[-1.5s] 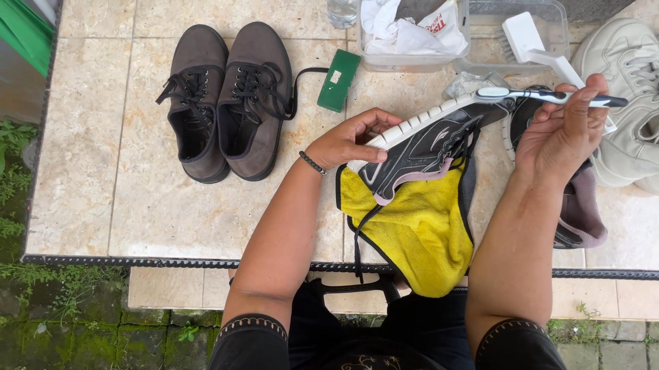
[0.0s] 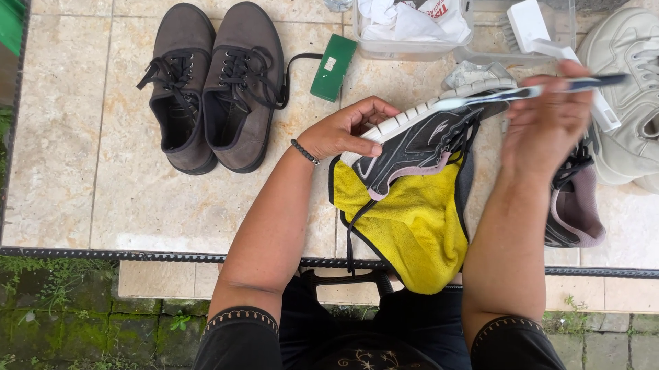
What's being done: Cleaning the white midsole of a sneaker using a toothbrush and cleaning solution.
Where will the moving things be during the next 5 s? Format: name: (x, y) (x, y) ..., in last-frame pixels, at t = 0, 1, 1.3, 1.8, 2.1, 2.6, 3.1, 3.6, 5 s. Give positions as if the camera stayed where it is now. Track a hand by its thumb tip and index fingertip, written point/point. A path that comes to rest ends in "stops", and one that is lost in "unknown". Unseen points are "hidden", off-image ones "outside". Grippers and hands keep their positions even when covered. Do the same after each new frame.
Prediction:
blue and white toothbrush: (531, 92) (523, 94) (554, 93) (547, 93) (543, 93) (545, 92) (505, 97) (468, 105) (464, 109)
right hand: (562, 72)/(564, 63) (556, 74)/(552, 66) (589, 79)/(591, 76) (588, 81)/(584, 77) (581, 78)/(577, 70) (578, 81)/(576, 82) (532, 87)/(550, 66) (484, 90)/(495, 82) (479, 92)/(490, 86)

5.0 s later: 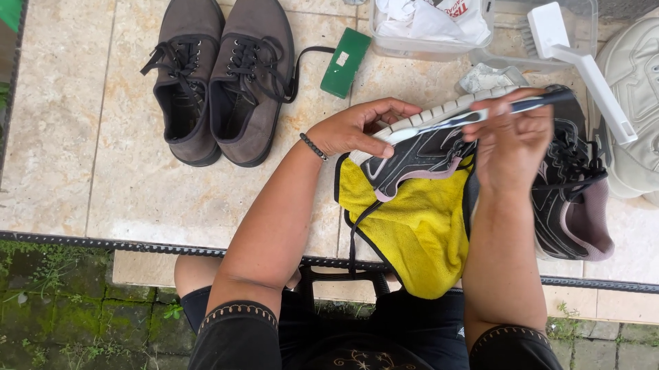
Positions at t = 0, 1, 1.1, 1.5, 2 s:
blue and white toothbrush: (480, 114) (524, 105) (483, 112) (482, 114) (504, 108)
right hand: (496, 97)/(509, 92) (550, 86)/(561, 88) (497, 96)/(512, 93) (501, 95)/(516, 92) (526, 90)/(543, 91)

